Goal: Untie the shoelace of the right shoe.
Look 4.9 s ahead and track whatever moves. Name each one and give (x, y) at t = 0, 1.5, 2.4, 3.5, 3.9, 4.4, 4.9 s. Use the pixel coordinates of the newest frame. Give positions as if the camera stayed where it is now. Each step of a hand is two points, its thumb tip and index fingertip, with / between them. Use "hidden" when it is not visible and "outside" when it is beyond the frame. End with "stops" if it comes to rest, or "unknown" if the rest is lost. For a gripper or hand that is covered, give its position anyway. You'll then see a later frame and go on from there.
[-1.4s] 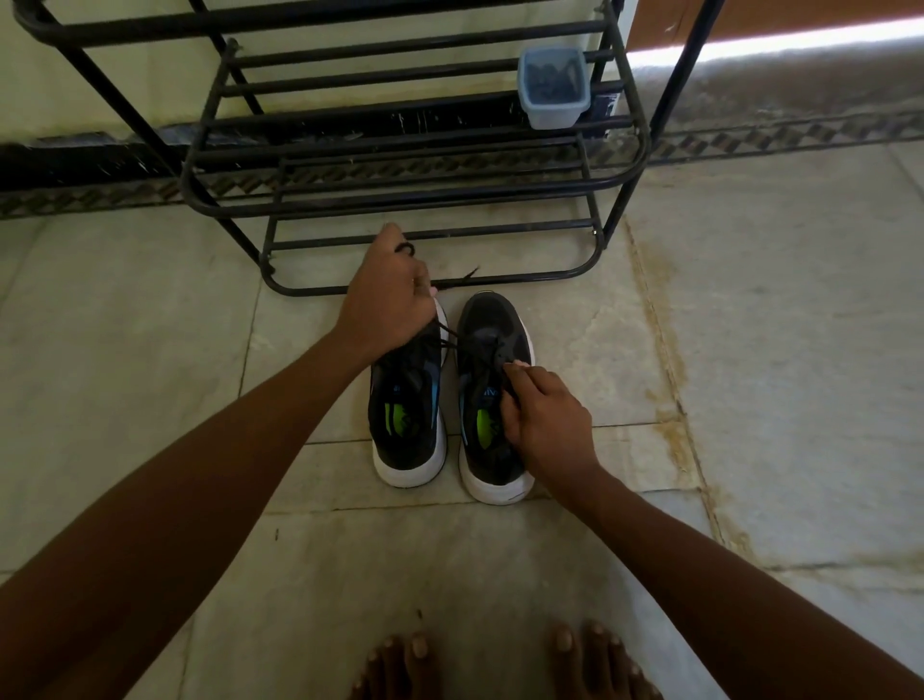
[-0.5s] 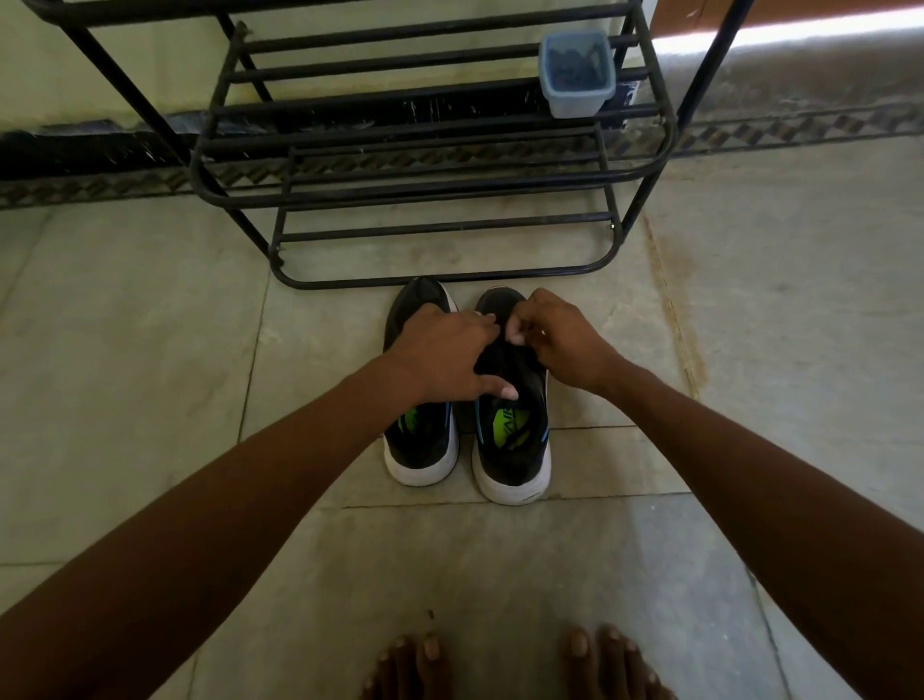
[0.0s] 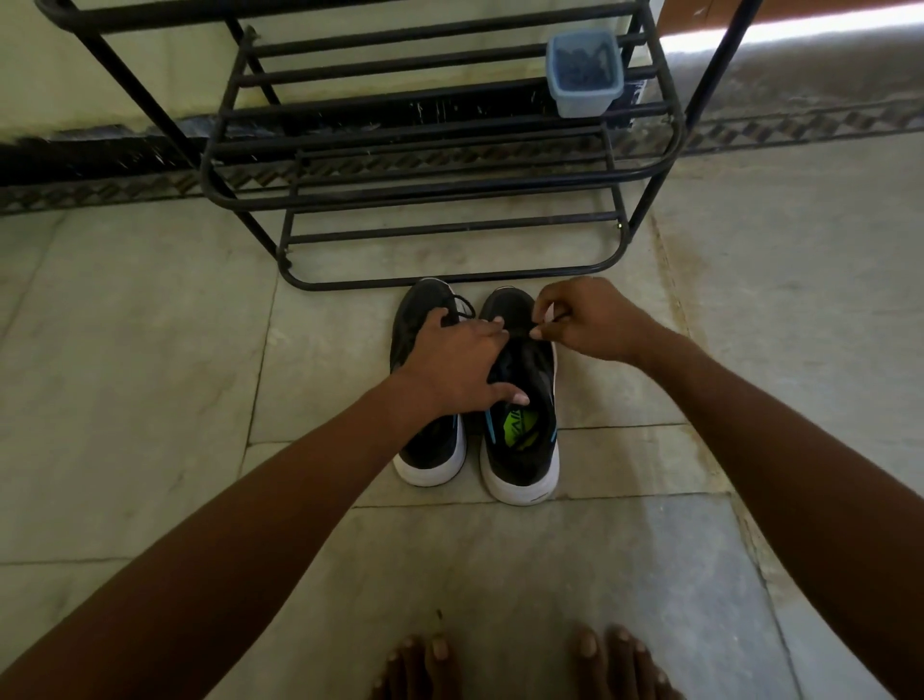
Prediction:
black shoelace: (525, 332) (569, 317) (554, 307) (571, 299) (574, 329) (610, 326) (686, 383)
right hand: (536, 330)/(543, 330) (582, 245)/(574, 284) (561, 284)/(555, 317) (579, 287)/(573, 310) (572, 283)/(565, 318) (578, 290)/(586, 318) (673, 351)/(673, 367)

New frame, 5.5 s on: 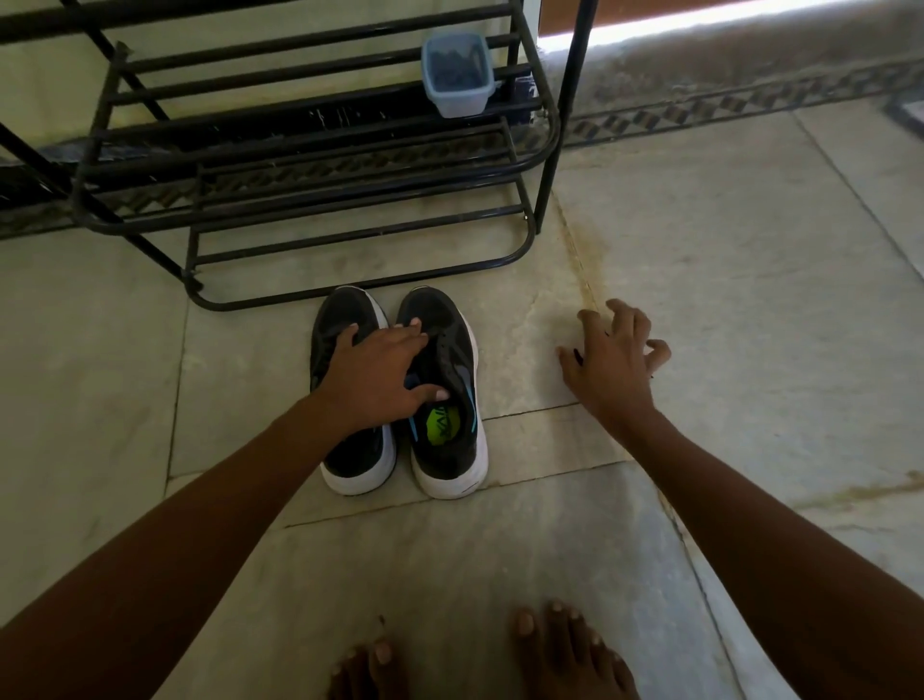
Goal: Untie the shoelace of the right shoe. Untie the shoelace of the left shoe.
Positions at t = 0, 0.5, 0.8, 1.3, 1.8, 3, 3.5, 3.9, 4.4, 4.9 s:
black sneaker with white sole: (442, 393) (440, 393) (442, 393) (442, 392) (461, 374) stops
black sneaker with white sole: (352, 391) (352, 391) (352, 391) (352, 391) (352, 391) (364, 406) (366, 404) (361, 405) stops
black shoelace: hidden hidden hidden (340, 357) (340, 357) (352, 375) (344, 369) (324, 383) (340, 387) (337, 385)
left hand: (450, 386)/(428, 324) (442, 391)/(428, 337) (443, 391)/(429, 337) (441, 408)/(429, 342) (452, 382)/(445, 330) (338, 408)/(337, 372) (313, 371)/(315, 361) (295, 389)/(303, 399) (332, 426)/(320, 401) (327, 393)/(335, 387)
right hand: (562, 352)/(584, 323) (542, 360)/(578, 344) (584, 348)/(593, 354) (525, 345)/(531, 356) (479, 375)/(485, 333) (362, 408)/(365, 383) (359, 415)/(367, 386) (366, 387)/(377, 394) (367, 381)/(354, 382) (357, 382)/(354, 385)

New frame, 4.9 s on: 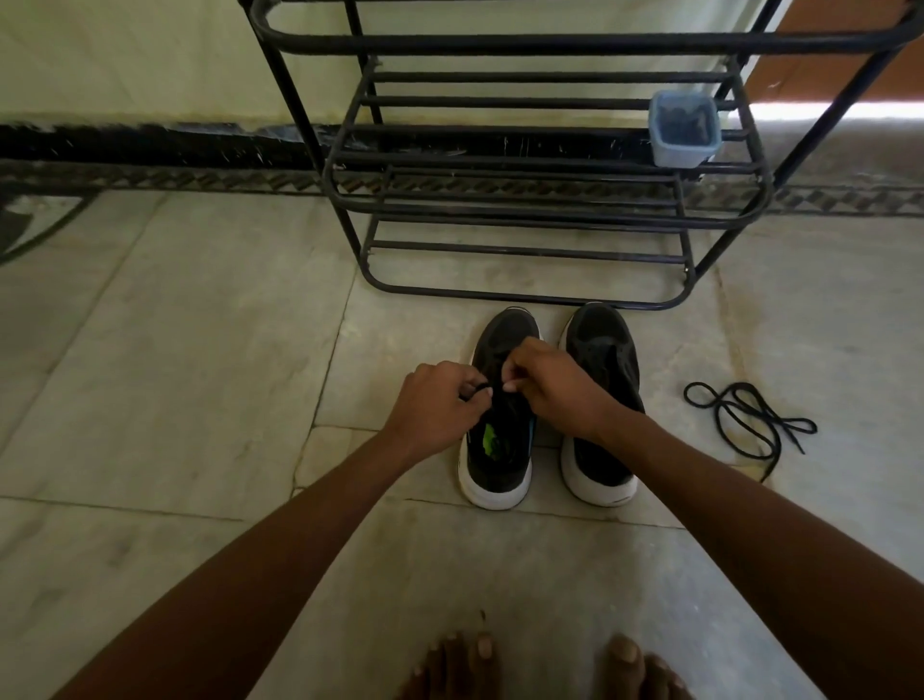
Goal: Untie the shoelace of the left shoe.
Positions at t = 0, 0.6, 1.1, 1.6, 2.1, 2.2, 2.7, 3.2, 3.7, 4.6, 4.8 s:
black shoelace: (492, 384) (497, 377) (499, 381) (511, 378) (533, 367) (534, 367) (526, 369) (556, 359) (531, 380) (509, 379) (511, 384)
left hand: (494, 389)/(492, 385) (486, 390)/(481, 407) (495, 389)/(488, 385) (496, 394)/(487, 402) (501, 391)/(487, 399) (499, 391)/(487, 400) (503, 394)/(487, 400) (499, 392)/(490, 389) (502, 386)/(511, 367) (490, 378)/(504, 372) (498, 379)/(512, 374)
right hand: (511, 385)/(510, 387) (527, 383)/(516, 377) (507, 380)/(513, 382) (521, 377)/(521, 381) (563, 331)/(557, 341) (551, 344)/(558, 341) (537, 364)/(538, 366) (552, 320)/(567, 316) (549, 399)/(552, 395) (519, 436)/(528, 422) (517, 436)/(529, 423)

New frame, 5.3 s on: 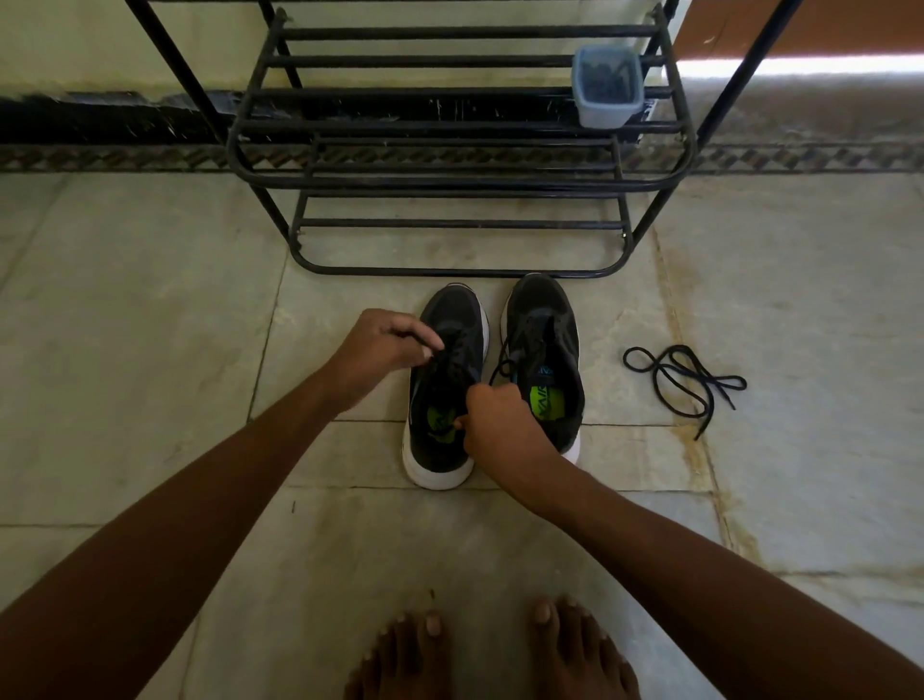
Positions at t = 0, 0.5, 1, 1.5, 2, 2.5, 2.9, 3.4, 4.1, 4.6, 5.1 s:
black shoelace: (446, 355) (428, 351) (412, 340) (399, 332) (417, 363) (446, 357) (445, 357) (448, 352) (461, 350) (483, 342) (454, 357)
left hand: (426, 344)/(437, 343) (415, 295)/(417, 316) (412, 301)/(411, 304) (354, 271)/(351, 263) (408, 356)/(402, 368) (439, 372)/(425, 345) (430, 372)/(430, 361) (428, 373)/(430, 389) (432, 373)/(422, 377) (442, 382)/(425, 383) (441, 380)/(431, 380)
right hand: (459, 416)/(468, 406) (466, 427)/(468, 415) (466, 430)/(466, 420) (464, 429)/(464, 417) (472, 355)/(475, 352) (463, 349)/(453, 347) (461, 358)/(452, 358) (460, 345)/(456, 343) (460, 325)/(470, 346) (490, 318)/(486, 328) (457, 348)/(458, 354)

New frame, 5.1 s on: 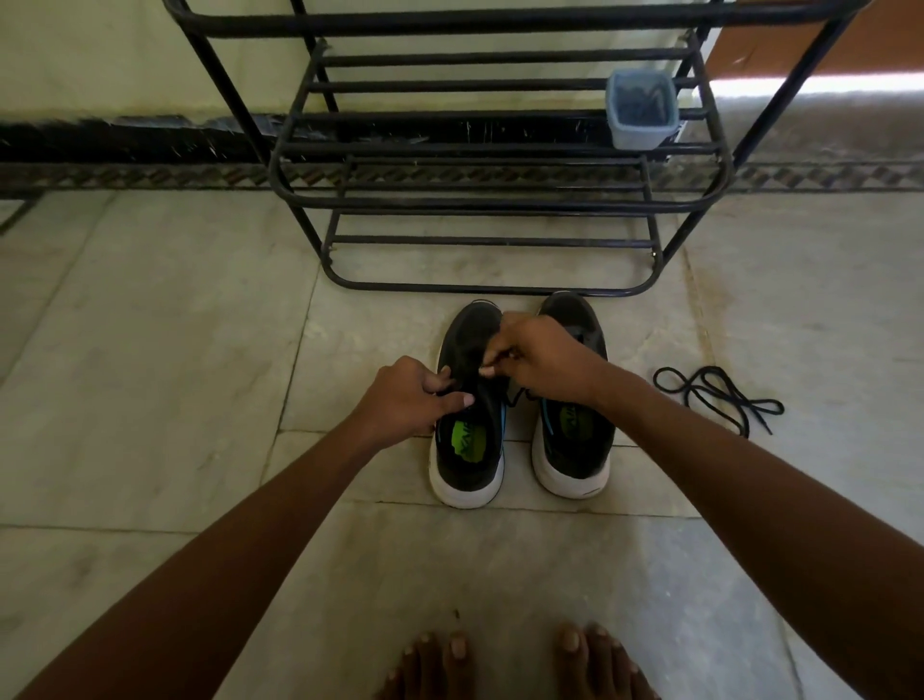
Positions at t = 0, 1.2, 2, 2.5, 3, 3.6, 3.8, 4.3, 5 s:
black shoelace: (484, 375) (482, 378) (519, 365) (486, 367) (489, 371) (485, 375) (471, 367) (482, 373) (463, 355)
left hand: (469, 398)/(458, 397) (467, 399)/(446, 404) (470, 399)/(459, 392) (463, 372)/(472, 363) (453, 380)/(466, 379) (470, 371)/(469, 369) (450, 359)/(453, 361) (474, 372)/(464, 366) (446, 315)/(446, 320)
right hand: (487, 366)/(487, 372) (489, 383)/(492, 372) (534, 334)/(541, 349) (472, 411)/(487, 398) (485, 432)/(499, 376) (489, 432)/(501, 383) stops

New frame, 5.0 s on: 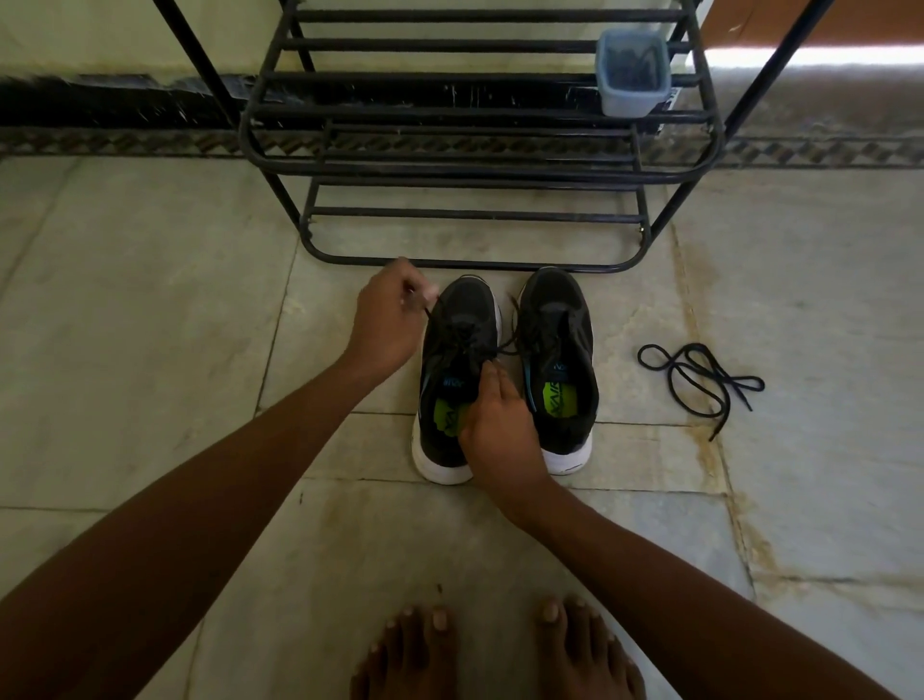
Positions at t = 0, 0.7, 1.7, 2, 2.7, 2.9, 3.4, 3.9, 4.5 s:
black shoelace: (446, 331) (428, 330) (464, 339) (460, 341) (458, 338) (459, 339) (465, 329) (466, 343) (473, 334)
left hand: (429, 289)/(429, 295) (384, 256)/(394, 268) (458, 377)/(436, 325) (439, 363)/(431, 335) (442, 365)/(437, 329) (441, 366)/(435, 334) (445, 366)/(439, 333) stops
right hand: (478, 408)/(491, 361) (482, 409)/(493, 362) (494, 349)/(476, 330) (483, 337)/(462, 337) (465, 345)/(463, 327) (468, 342)/(469, 341) (482, 325)/(469, 322) (479, 339)/(465, 341) (467, 307)/(463, 311)

